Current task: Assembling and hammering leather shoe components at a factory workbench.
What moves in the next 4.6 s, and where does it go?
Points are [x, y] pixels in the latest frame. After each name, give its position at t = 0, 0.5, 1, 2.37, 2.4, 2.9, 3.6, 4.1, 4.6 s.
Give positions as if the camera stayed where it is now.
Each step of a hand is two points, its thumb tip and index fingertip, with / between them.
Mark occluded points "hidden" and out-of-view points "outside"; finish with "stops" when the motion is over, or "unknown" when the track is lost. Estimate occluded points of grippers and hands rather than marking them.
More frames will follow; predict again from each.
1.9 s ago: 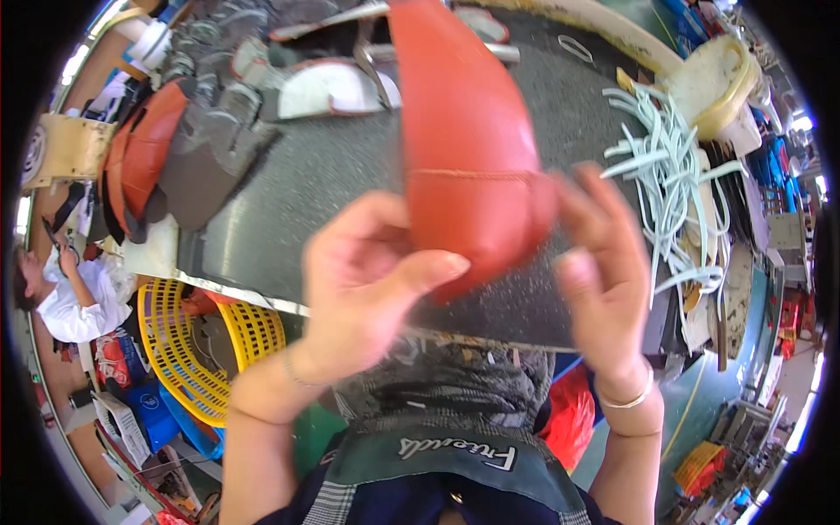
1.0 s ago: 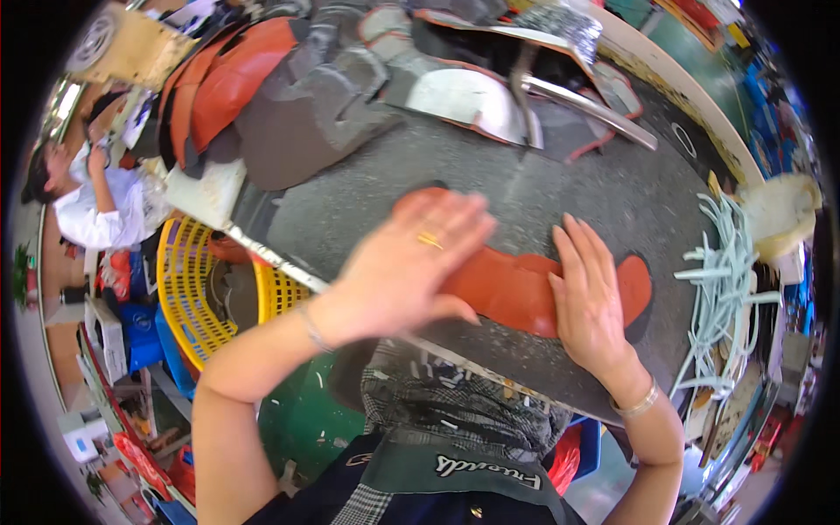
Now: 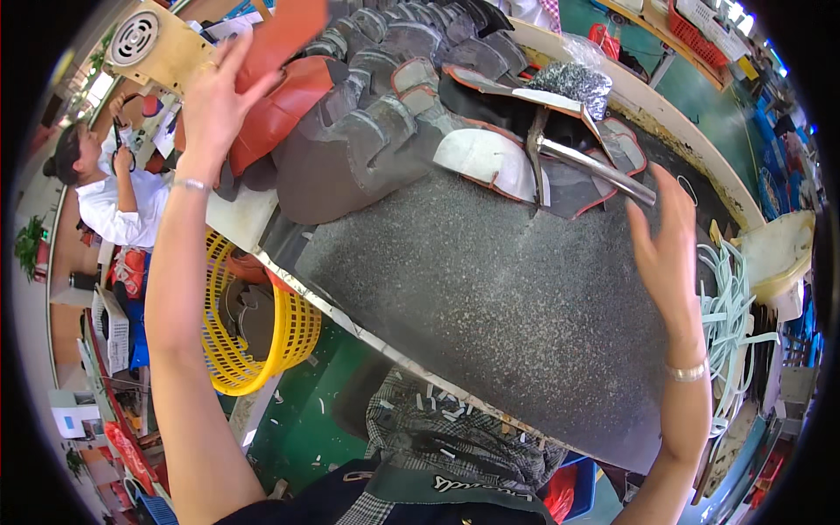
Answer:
red-brown leather shoe upper: [269, 52] [282, 112] stops
red-brown leather shoe upper with black lining: [518, 108] [547, 123] [577, 111] outside outside [531, 390] [543, 406] [538, 400] [528, 399]
steel-handled hammer: [580, 160] [631, 162] [614, 201] [621, 189] [620, 189] [744, 369] [663, 398] [655, 391] [649, 399]
left hand: [291, 89]/[277, 33] [540, 139]/[583, 90] [560, 79]/[574, 69] outside outside [552, 399]/[595, 343] [572, 398]/[593, 380] [557, 409]/[595, 387] [558, 400]/[585, 387]
right hand: [635, 208]/[653, 168] [620, 203]/[633, 193] [598, 215]/[617, 223] [591, 149]/[597, 158] [598, 147]/[601, 159] [735, 340]/[737, 336] [642, 406]/[649, 399] [641, 401]/[646, 388] [632, 411]/[639, 405]

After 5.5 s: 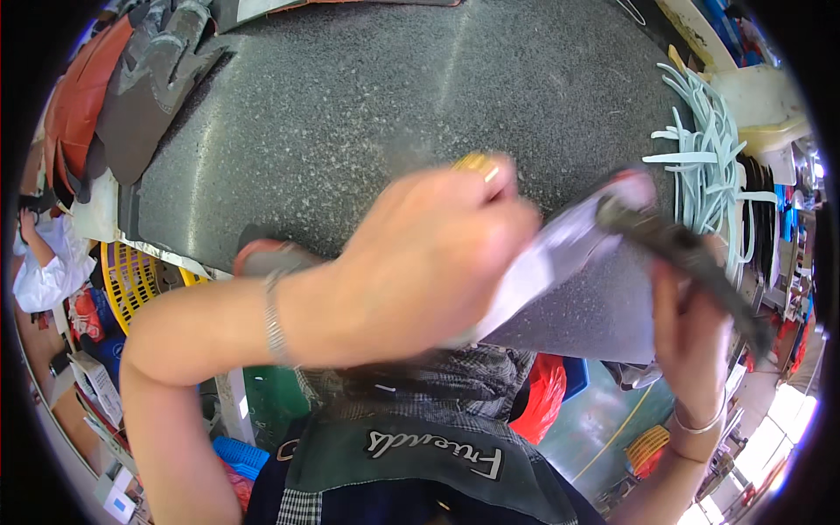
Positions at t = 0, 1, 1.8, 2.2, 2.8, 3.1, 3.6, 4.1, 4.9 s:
red-brown leather shoe upper with black lining: [479, 289] [504, 269] [479, 280] [501, 266] [488, 271] [494, 261] [489, 259] [479, 272] [493, 290]
steel-handled hammer: [680, 260] [627, 249] [561, 291] [638, 230] [574, 260] [546, 284] [559, 263] [550, 247] [469, 283]
left hand: [498, 252]/[510, 236] [457, 259]/[498, 224] [412, 287]/[422, 268] [407, 271]/[420, 234] [375, 280]/[389, 250] [358, 271]/[366, 218] [352, 261]/[351, 246] [330, 276]/[344, 266] [342, 335]/[353, 320]
right hand: [651, 286]/[650, 267] [629, 232]/[628, 227] [524, 292]/[525, 287] [599, 253]/[601, 252] [511, 280]/[518, 282] [500, 295]/[502, 276] [521, 287]/[514, 258] [479, 263]/[478, 277] [421, 279]/[394, 270]

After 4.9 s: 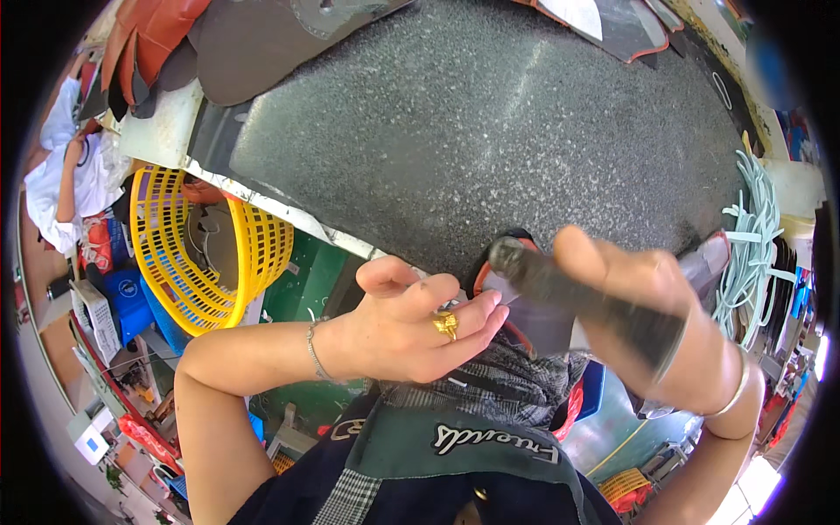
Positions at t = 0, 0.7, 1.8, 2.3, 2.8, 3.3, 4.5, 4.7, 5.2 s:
red-brown leather shoe upper with black lining: [610, 308] [607, 309] [593, 300] [593, 300] [605, 301] [614, 295] [598, 286] [606, 291] [610, 301]
steel-handled hammer: [591, 299] outside [651, 75] stops
light blue foam strip: hidden hidden [702, 313] [579, 313] [589, 296] [608, 292] [598, 284] [611, 295] [611, 295]
left hand: [457, 330]/[482, 318] [590, 367]/[651, 328] [604, 386]/[663, 326] [550, 310]/[580, 256] [561, 307]/[626, 306] [545, 295]/[580, 290] [523, 230]/[553, 220] [511, 355]/[511, 333] [555, 362]/[613, 351]
right hand: [588, 292]/[572, 281] [657, 13]/outside [740, 313]/[753, 304] [661, 348]/[673, 326] [663, 317]/[675, 313] [591, 366]/[598, 330] [551, 331]/[565, 263] [617, 301]/[628, 251] [650, 267]/[661, 243]

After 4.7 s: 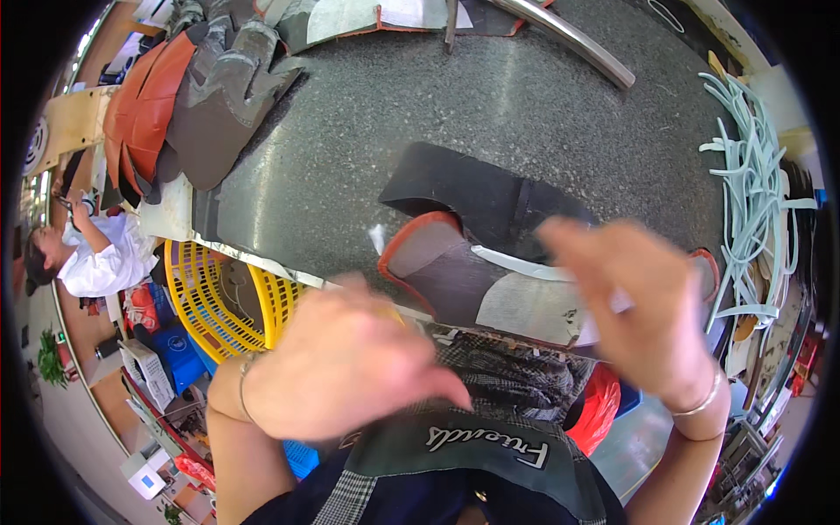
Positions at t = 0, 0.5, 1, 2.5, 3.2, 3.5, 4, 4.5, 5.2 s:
red-brown leather shoe upper with black lining: [545, 282] [566, 292] [583, 277] [557, 300] [583, 311] [578, 305] [565, 325] [580, 320] [579, 323]
left hand: [441, 360]/[424, 339] [521, 365]/[580, 347] [560, 350]/[624, 271] [533, 354]/[556, 319] [474, 289]/[493, 141] [483, 285]/[457, 180] [405, 273]/[453, 283] [449, 308]/[460, 293] [455, 390]/[465, 285]
right hand: [566, 291]/[561, 233] [593, 244]/[612, 213] [650, 219]/[669, 159] [593, 366]/[607, 320] [593, 382]/[609, 332] [551, 336]/[549, 291] [533, 364]/[508, 324] [514, 348]/[482, 314] [507, 339]/[473, 299]

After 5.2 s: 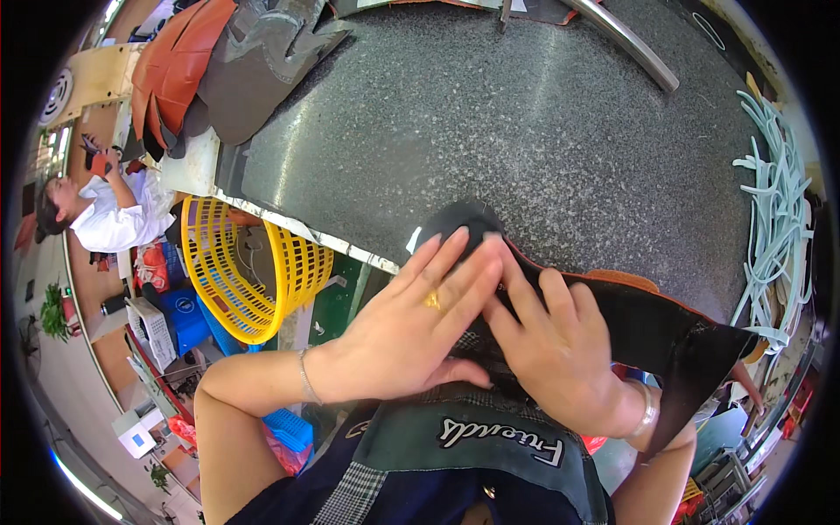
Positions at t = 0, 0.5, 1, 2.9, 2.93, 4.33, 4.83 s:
red-brown leather shoe upper with black lining: [604, 315] [577, 287] [552, 233] [499, 296] [501, 296] [517, 278] [605, 276]
left hand: [471, 372]/[496, 261] [509, 312]/[555, 281] [575, 313]/[595, 285] [550, 383]/[624, 305] [549, 383]/[623, 305] [478, 340]/[518, 313] [423, 273]/[470, 240]
right hand: [530, 324]/[500, 278] [624, 383]/[632, 335] [661, 331]/[691, 283] [673, 292]/[681, 282] [673, 291]/[681, 281] [537, 402]/[593, 297] [573, 361]/[592, 282]

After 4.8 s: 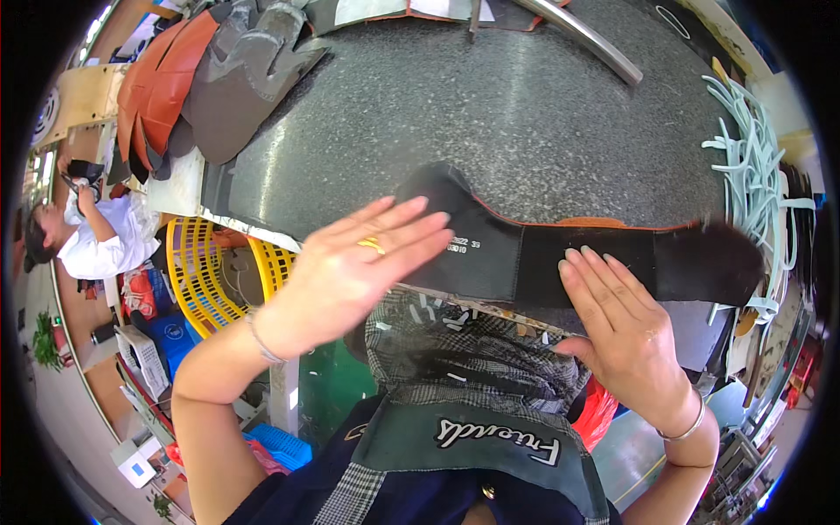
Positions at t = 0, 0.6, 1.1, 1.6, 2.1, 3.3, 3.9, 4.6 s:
red-brown leather shoe upper with black lining: [584, 262] [581, 249] [583, 243] [580, 252] [587, 255] [581, 252] [588, 226] [591, 176]
left hand: [409, 277]/[452, 241] [421, 228]/[414, 159] [458, 207]/[465, 191] [454, 198]/[457, 188] [446, 209]/[457, 193] [291, 146]/[300, 160] [531, 337]/[553, 252] [553, 276]/[602, 184]
right hand: [562, 349]/[572, 270] [524, 184]/[551, 194] [526, 185]/[548, 187] [516, 191]/[541, 193] [517, 179]/[540, 182] [487, 205]/[524, 201] [600, 299]/[601, 251] [658, 254]/[646, 206]

